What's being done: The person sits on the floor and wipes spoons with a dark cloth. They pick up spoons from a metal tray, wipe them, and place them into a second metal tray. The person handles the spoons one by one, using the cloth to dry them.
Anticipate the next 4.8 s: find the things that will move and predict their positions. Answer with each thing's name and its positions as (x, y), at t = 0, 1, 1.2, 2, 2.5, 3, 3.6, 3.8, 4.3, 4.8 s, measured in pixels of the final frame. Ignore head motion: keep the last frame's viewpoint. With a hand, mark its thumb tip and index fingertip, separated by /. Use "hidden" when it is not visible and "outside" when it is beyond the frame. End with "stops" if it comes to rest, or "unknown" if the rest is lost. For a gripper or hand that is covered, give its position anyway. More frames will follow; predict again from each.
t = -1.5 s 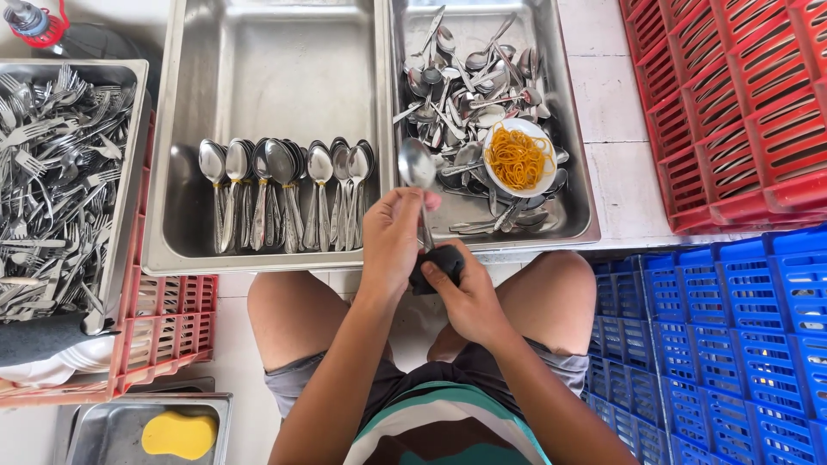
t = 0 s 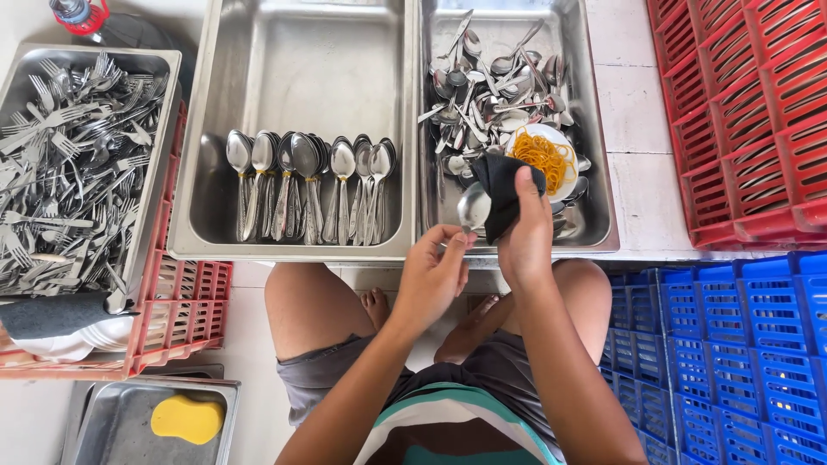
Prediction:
dark cloth: (501, 189) (411, 189) (410, 189) (424, 192) (437, 207) (450, 225) (479, 223) (490, 227) (505, 220) (513, 206)
steel spoon: (472, 214) (367, 172) (370, 179) (379, 181) stops
left hand: (464, 233)/(478, 242) (364, 181)/(365, 174) (365, 185)/(365, 178) (398, 181)/(393, 165) (425, 189)/(433, 181) (440, 176)/(439, 160) (476, 203)/(475, 179) (504, 237)/(491, 202) (502, 216)/(496, 192) (478, 184)/(483, 167)
right hand: (528, 160)/(509, 172) (418, 208)/(404, 173) (416, 208)/(402, 174) (427, 193)/(432, 169) (453, 222)/(440, 205) (479, 264)/(450, 241) (485, 243)/(486, 194) (495, 243)/(496, 213) (501, 229)/(504, 212) (517, 213)/(520, 204)

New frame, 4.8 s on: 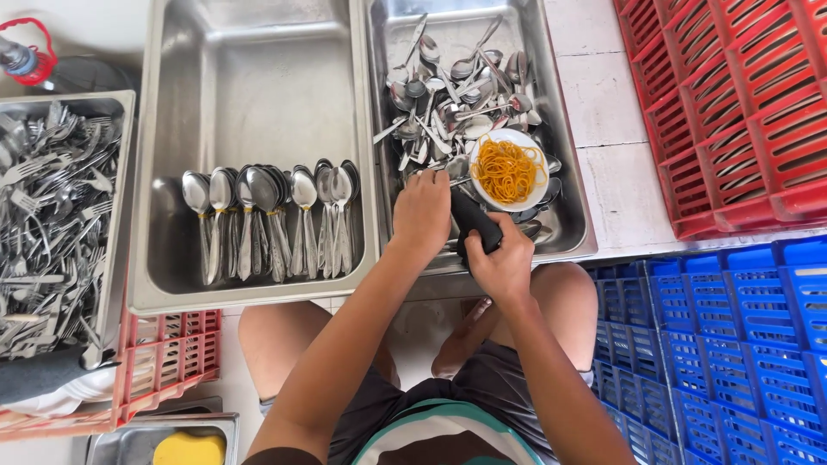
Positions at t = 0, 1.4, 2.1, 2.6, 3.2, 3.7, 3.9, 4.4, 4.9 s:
dark cloth: (474, 223) (470, 224) (445, 235) (449, 239) (424, 278) (434, 280) (431, 280) (447, 249) (398, 205)
steel spoon: hidden (437, 216) (459, 215) (458, 219) (429, 249) (431, 227) (424, 220) (384, 205) (383, 198)
left hand: (438, 202)/(441, 185) (430, 252)/(442, 252) (420, 240)/(422, 213) (419, 236)/(434, 205) (420, 220)/(443, 235) (442, 235)/(450, 233) (433, 221)/(441, 219) (385, 201)/(401, 202) (383, 211)/(402, 215)
right hand: (479, 230)/(482, 220) (490, 225)/(475, 210) (468, 217)/(457, 233) (470, 217)/(459, 242) (438, 262)/(430, 275) (441, 266)/(434, 283) (439, 268)/(432, 283) (456, 254)/(453, 241) (402, 211)/(394, 196)

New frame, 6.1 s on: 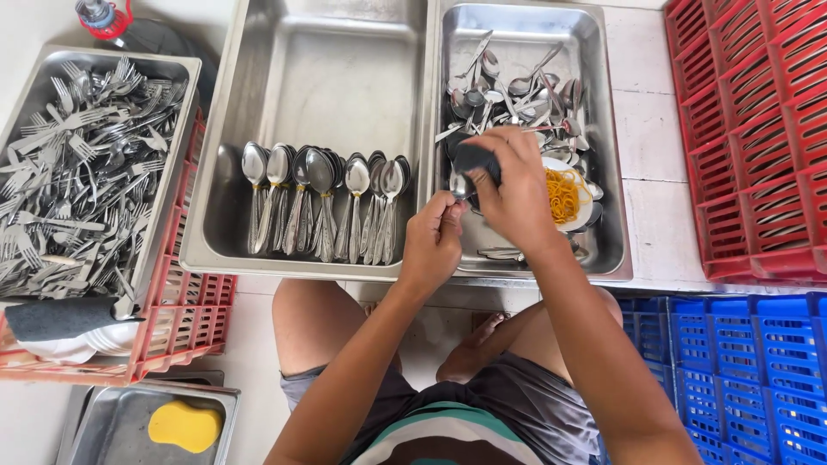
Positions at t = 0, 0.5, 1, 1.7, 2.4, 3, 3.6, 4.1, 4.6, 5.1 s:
dark cloth: (474, 163) (476, 172) (466, 172) (478, 184) (540, 194) (483, 189) (487, 187) (479, 182) stops
steel spoon: (459, 194) (459, 197) (456, 199) (464, 204) (465, 200) (461, 211) (462, 210) (456, 211) (457, 211) (455, 200)
left hand: (453, 206)/(465, 219) (453, 207)/(467, 219) (450, 209)/(464, 221) (463, 218)/(478, 230) (462, 213)/(467, 205) stops
right hand: (469, 162)/(467, 146) (481, 174)/(470, 158) (475, 185)/(462, 163) (476, 185)/(475, 168) (560, 190)/(550, 184) (485, 196)/(492, 179) (470, 186)/(503, 174) (459, 186)/(495, 167) (462, 184)/(497, 175) (462, 186)/(479, 171)

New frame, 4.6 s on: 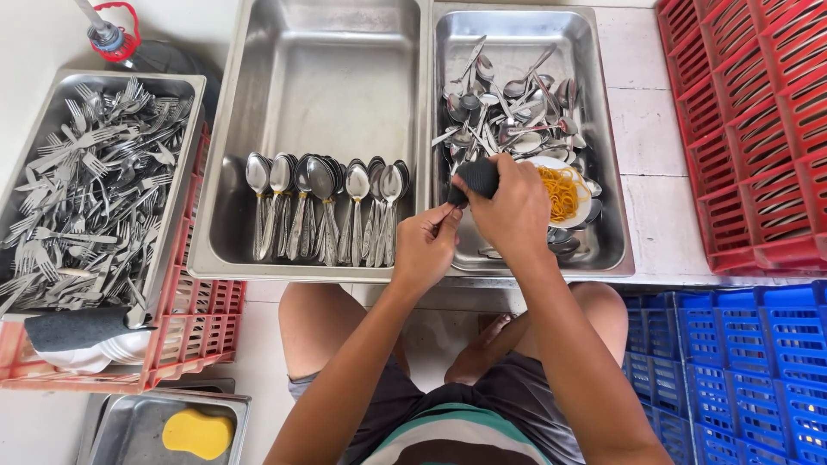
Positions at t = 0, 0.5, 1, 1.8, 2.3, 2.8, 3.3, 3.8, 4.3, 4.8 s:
dark cloth: (476, 180) (474, 183) (481, 172) (462, 189) (417, 205) (439, 211) (450, 220) (471, 237) (479, 264) (510, 283)
steel spoon: (454, 209) (450, 199) (457, 199) (435, 188) (390, 193) (396, 200) (389, 198) (385, 206) stops
left hand: (456, 213)/(462, 203) (448, 207)/(459, 204) (453, 210)/(460, 200) (430, 204)/(443, 200) (388, 199)/(387, 197) (387, 213)/(383, 217) (389, 213)/(383, 219) (465, 250)/(452, 233) (461, 259)/(465, 250) (534, 332)/(526, 317)
right hand: (458, 183)/(492, 173) (458, 185)/(474, 170) (468, 162)/(484, 185) (463, 174)/(456, 180) (418, 211)/(427, 192) (443, 212)/(443, 196) (456, 219)/(450, 202) (478, 233)/(476, 208) (502, 270)/(499, 261) (535, 265)/(501, 256)

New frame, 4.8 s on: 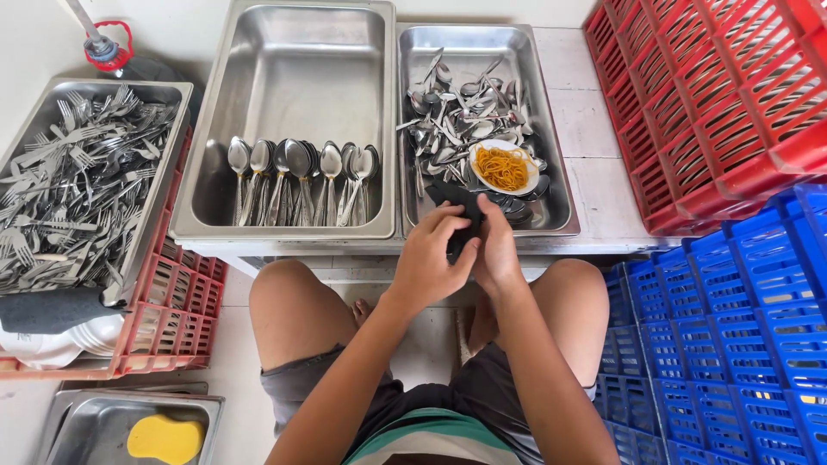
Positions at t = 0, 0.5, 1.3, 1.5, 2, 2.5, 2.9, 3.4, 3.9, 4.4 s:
dark cloth: (456, 207) (475, 173) (489, 94) (491, 89) (494, 93) (475, 105) (456, 128) (446, 126) (442, 139) (472, 99)
steel spoon: hidden hidden hidden (434, 121) (426, 106) (442, 97) (456, 132) (449, 100) (422, 79) (459, 110)
left hand: (476, 238)/(468, 226) (447, 198)/(455, 185) (438, 146)/(435, 138) (435, 149)/(428, 139) (435, 130)/(431, 127) (442, 67)/(440, 72) (451, 77)/(451, 86) (436, 39)/(419, 61) (423, 77)/(436, 81) (452, 116)/(466, 126)
right hand: (477, 193)/(451, 193) (483, 159)/(485, 164) (487, 85)/(489, 89) (493, 84)/(493, 83) (500, 88)/(500, 83) (485, 99)/(487, 83) (450, 122)/(446, 118) (447, 115)/(439, 124) (444, 118)/(436, 136) (474, 96)/(471, 101)

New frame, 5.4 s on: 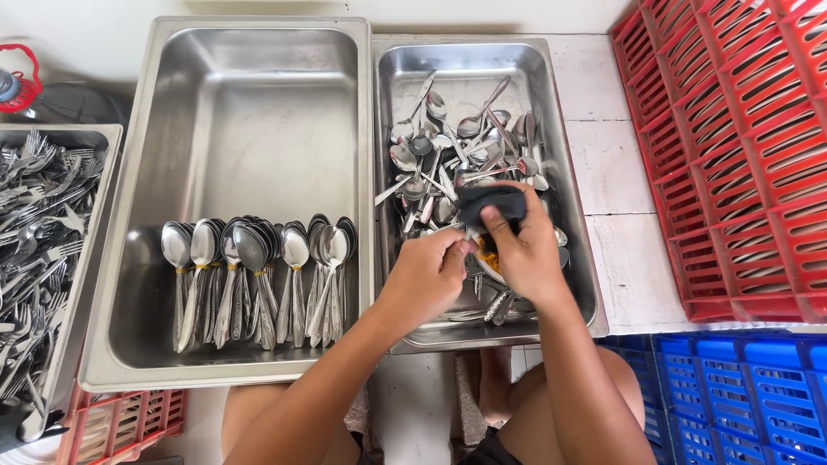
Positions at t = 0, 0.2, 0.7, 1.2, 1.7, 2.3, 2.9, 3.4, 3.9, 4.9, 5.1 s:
dark cloth: (490, 205) (494, 212) (500, 204) (490, 206) (486, 224) (509, 210) (477, 221) (507, 208) (475, 226) (426, 237) (411, 231)
steel spoon: (467, 232) (467, 234) (473, 222) (464, 217) (490, 211) (487, 221) (481, 206) (500, 201) (472, 199) (361, 191) (343, 205)
left hand: (461, 241)/(474, 254) (455, 244)/(464, 259) (454, 240)/(474, 247) (449, 223)/(466, 224) (465, 226)/(475, 237) (469, 236)/(473, 243) (454, 223)/(469, 225) (465, 239)/(479, 245) (443, 212)/(458, 204) (362, 186)/(375, 191) (345, 207)/(351, 211)
right hand: (492, 203)/(493, 187) (486, 218)/(492, 185) (512, 192)/(509, 175) (493, 197)/(484, 196) (494, 204)/(486, 203) (523, 190)/(521, 179) (477, 210)/(473, 206) (516, 186)/(502, 206) (471, 219)/(470, 221) (436, 233)/(431, 215) (419, 226)/(419, 211)

